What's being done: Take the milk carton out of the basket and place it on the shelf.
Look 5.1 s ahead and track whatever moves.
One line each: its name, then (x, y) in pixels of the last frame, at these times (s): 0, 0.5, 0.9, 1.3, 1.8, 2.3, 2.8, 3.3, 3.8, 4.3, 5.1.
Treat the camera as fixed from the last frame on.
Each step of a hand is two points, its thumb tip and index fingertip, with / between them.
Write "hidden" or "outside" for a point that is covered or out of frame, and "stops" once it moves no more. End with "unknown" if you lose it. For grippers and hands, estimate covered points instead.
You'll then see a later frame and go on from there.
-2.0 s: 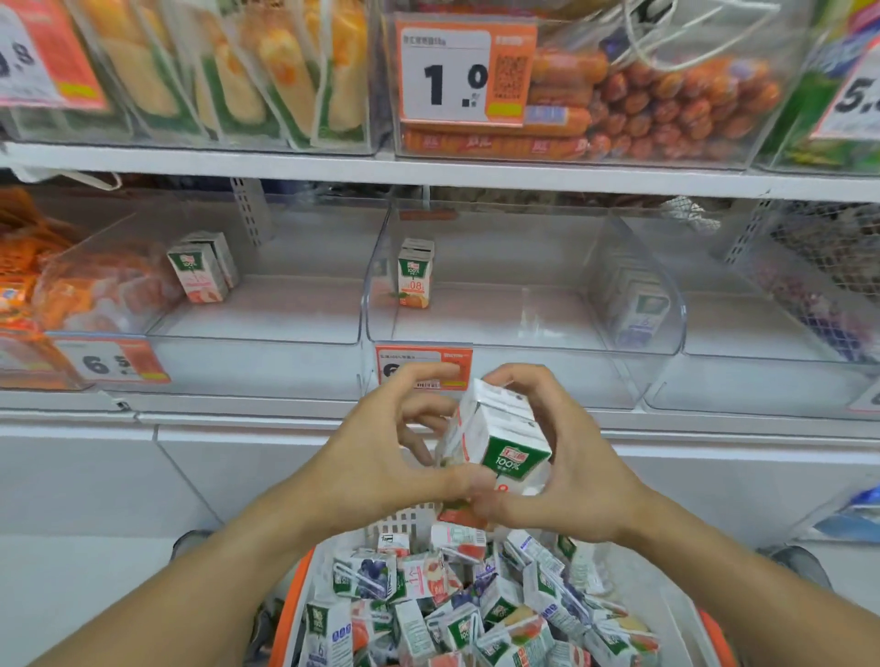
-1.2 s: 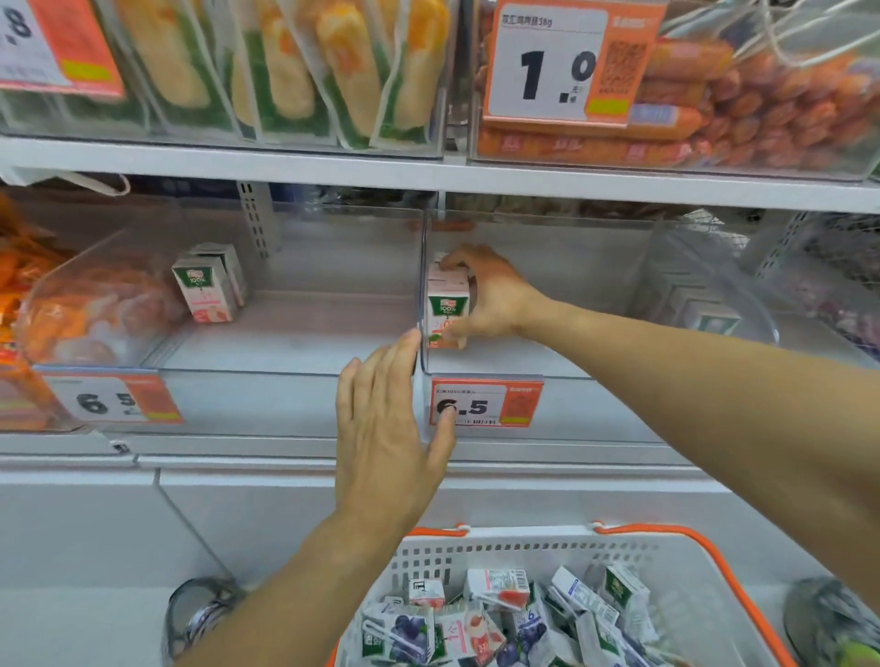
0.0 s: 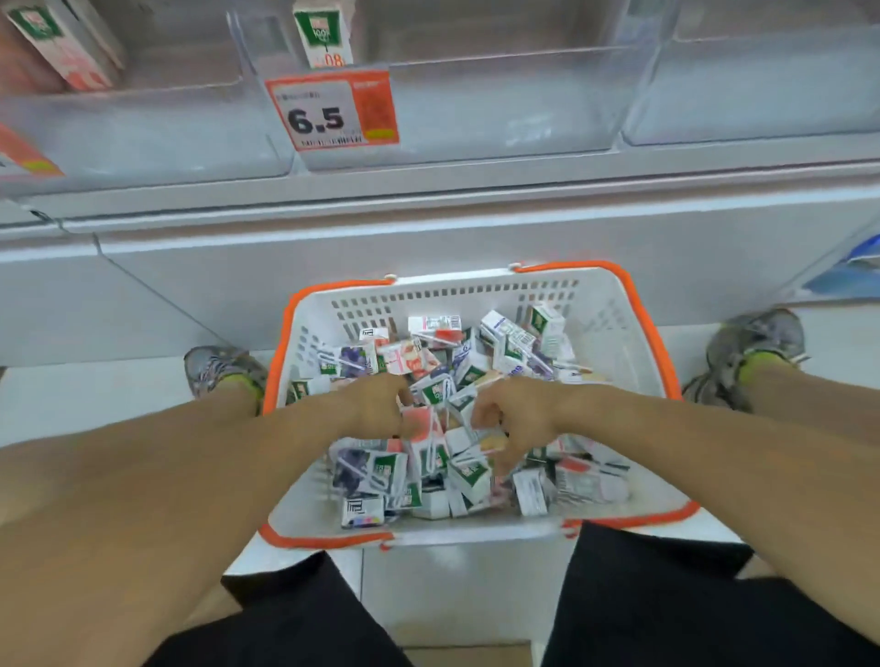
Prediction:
pink peach juice carton: (424, 437) (417, 414) (374, 242) (350, 125) (169, 62) (138, 65) (49, 2) outside (33, 52) (32, 52) (46, 53)
orange juice carton: (477, 470) (475, 456) (459, 248) (444, 198) outside (320, 49) hidden hidden hidden hidden (328, 38)
left hand: (423, 427)/(407, 405) (421, 412)/(401, 406) (366, 240)/(376, 241) (342, 115)/(369, 128) (180, 54)/(200, 71) (174, 82)/(118, 53) outside/(101, 36) (33, 131)/outside (26, 119)/outside (32, 124)/outside (280, 276)/(278, 266)
right hand: (493, 472)/(477, 421) (481, 481)/(461, 433) (488, 243)/(462, 204) (448, 177)/(430, 156) outside (317, 48)/(318, 3) (100, 34)/outside outside (19, 35)/(10, 3) (30, 41)/(20, 11) (396, 296)/(394, 297)

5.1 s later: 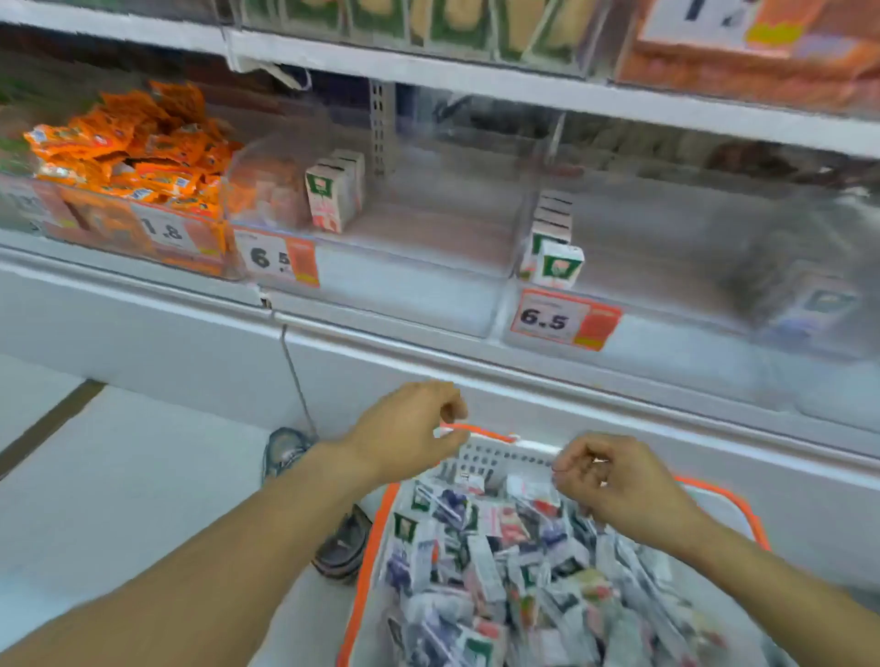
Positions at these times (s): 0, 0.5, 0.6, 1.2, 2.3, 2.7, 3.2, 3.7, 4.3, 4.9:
purple grape juice carton: hidden (446, 543) (423, 559) (460, 500) (517, 352) (520, 367) (533, 367) (538, 368) (727, 379) outside
orange juice carton: hidden (553, 605) (555, 607) (568, 548) (589, 247) (545, 266) (549, 263) (543, 268) stops
left hand: (461, 427)/(459, 416) (437, 554)/(467, 522) (402, 557)/(451, 519) (449, 511)/(449, 478) (536, 305)/(519, 324) (545, 321)/(533, 334) (555, 322)/(544, 334) (553, 316)/(546, 331) (729, 282)/(677, 290) (721, 339)/(710, 325)
right hand: (561, 481)/(564, 484) (582, 626)/(560, 569) (582, 631)/(558, 572) (574, 531)/(591, 560) (590, 250)/(597, 227) (550, 284)/(568, 252) (543, 261)/(559, 269) (555, 249)/(568, 250) (736, 400)/(722, 317) outside

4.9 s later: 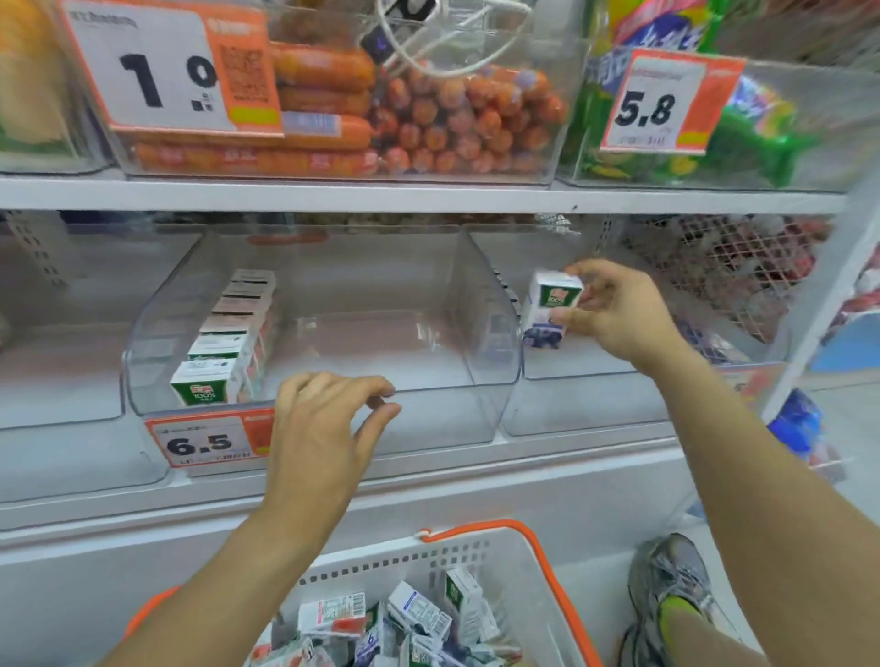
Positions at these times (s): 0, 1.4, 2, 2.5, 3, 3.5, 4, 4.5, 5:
purple grape juice carton: (550, 308) (516, 341) stops
orange juice carton: hidden hidden outside outside outside (317, 611) (266, 551) (131, 544) outside
pink peach juice carton: hidden hidden outside outside (439, 645) (403, 566) (382, 512) (288, 503) outside
left hand: (398, 407)/(389, 394) (407, 431)/(402, 414) outside outside (344, 665)/(337, 637) (296, 580)/(321, 575) (236, 531)/(270, 521) (108, 543)/(119, 510) outside
right hand: (550, 319)/(562, 280) (535, 407)/(542, 397) outside outside (444, 642)/(468, 613) (412, 592)/(404, 585) (373, 521)/(359, 517) (284, 501)/(284, 492) outside

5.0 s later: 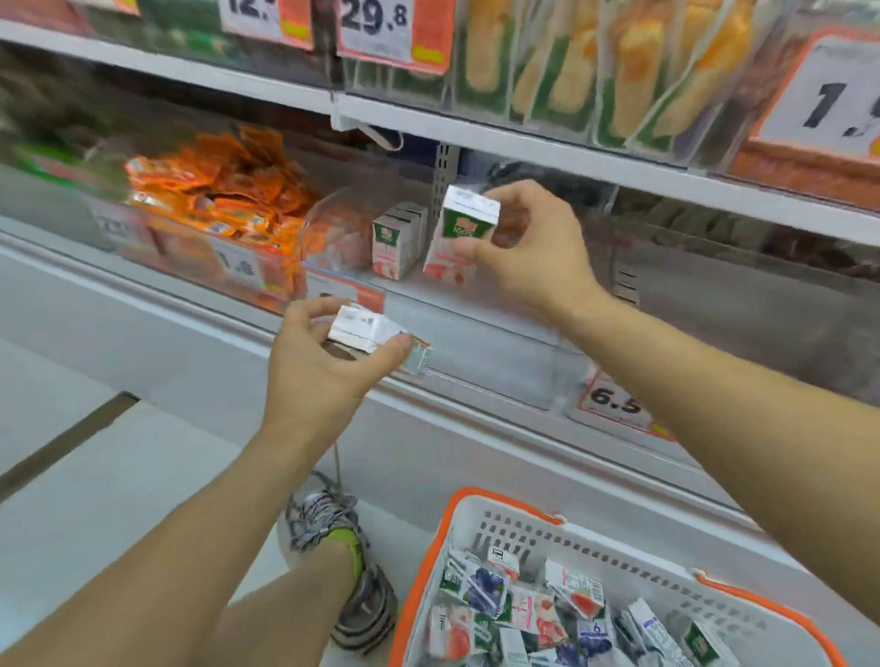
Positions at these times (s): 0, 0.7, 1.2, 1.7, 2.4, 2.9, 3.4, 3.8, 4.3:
orange juice carton: (377, 338) (378, 349) (572, 357) (739, 406) (770, 341) (631, 342) (629, 358) stops
pink peach juice carton: (461, 237) (383, 254) stops
left hand: (408, 338)/(351, 305) (406, 368)/(380, 326) (585, 398)/(581, 314) (785, 457)/(763, 383) (625, 386)/(585, 302) (619, 387)/(607, 330) (619, 388)/(607, 333) (616, 395)/(602, 334) (657, 660)/(640, 615)
right hand: (447, 247)/(480, 210) (389, 244)/(409, 230) (567, 385)/(584, 336) (808, 411)/(803, 391) (796, 353)/(842, 315) (629, 351)/(643, 328) (639, 363)/(657, 347) (666, 369)/(649, 368) (726, 612)/(713, 606)

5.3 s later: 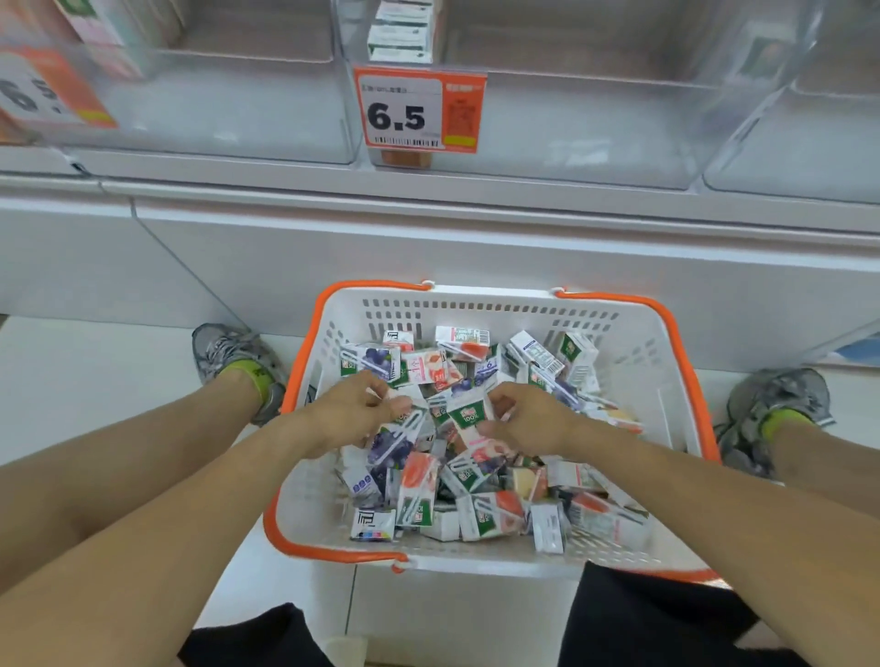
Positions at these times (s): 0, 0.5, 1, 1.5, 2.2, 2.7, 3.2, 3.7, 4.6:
pink peach juice carton: (476, 422) (482, 370) (347, 278) outside (40, 8) (63, 26) stops
purple grape juice carton: (399, 437) (423, 381) (241, 296) outside (82, 184) (147, 121) (512, 68) (666, 66) (790, 68)
left hand: (412, 399)/(390, 402) (478, 374)/(459, 354) (311, 266)/(288, 240) outside/(1, 115) (70, 108)/(38, 133) outside/(142, 81) outside/(489, 35) (723, 103)/(702, 15) (632, 130)/(641, 90)
right hand: (476, 425)/(487, 419) (490, 368)/(491, 371) (351, 248)/(371, 246) outside (46, 31)/outside (195, 95)/(159, 20) (492, 143)/(520, 14) (703, 26)/(722, 2) (797, 58)/(814, 10)

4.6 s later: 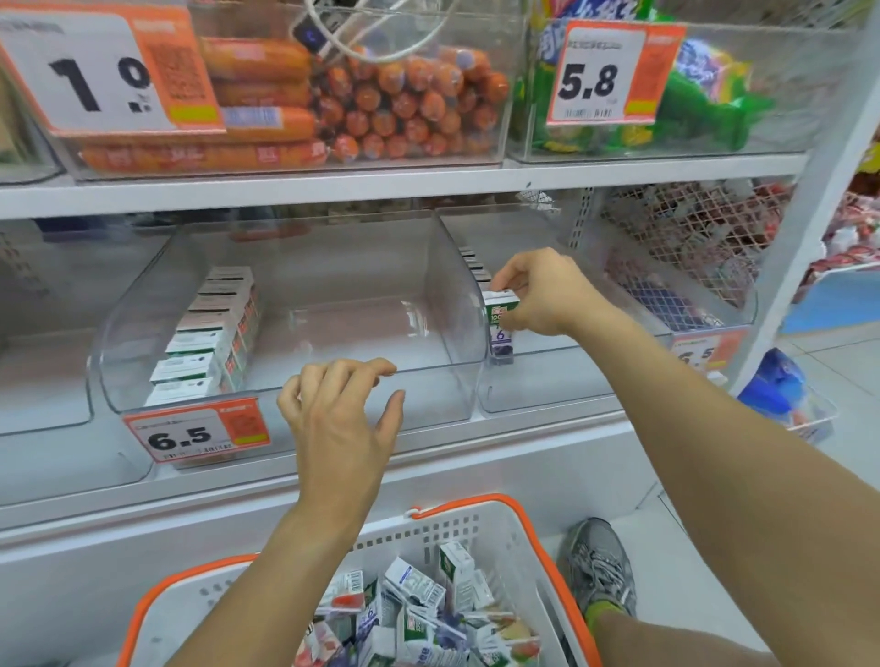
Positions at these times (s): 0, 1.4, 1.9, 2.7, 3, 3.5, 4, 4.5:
purple grape juice carton: hidden (427, 628) (425, 634) (306, 536) (336, 563) (567, 285) (512, 343) (508, 369)
pink peach juice carton: hidden (372, 652) (374, 638) outside outside (343, 542) (353, 557) (361, 542)
left hand: (399, 396)/(391, 371) outside/(359, 659) (392, 644)/(360, 645) (255, 589)/(285, 534) (287, 593)/(303, 548) (350, 549)/(356, 481) (357, 551)/(365, 515) (371, 542)/(367, 498)
right hand: (499, 321)/(496, 294) outside/(425, 595) outside/(429, 621) (286, 596)/(267, 556) (298, 556)/(299, 529) (563, 306)/(584, 257) (519, 335)/(518, 304) (518, 335)/(512, 342)

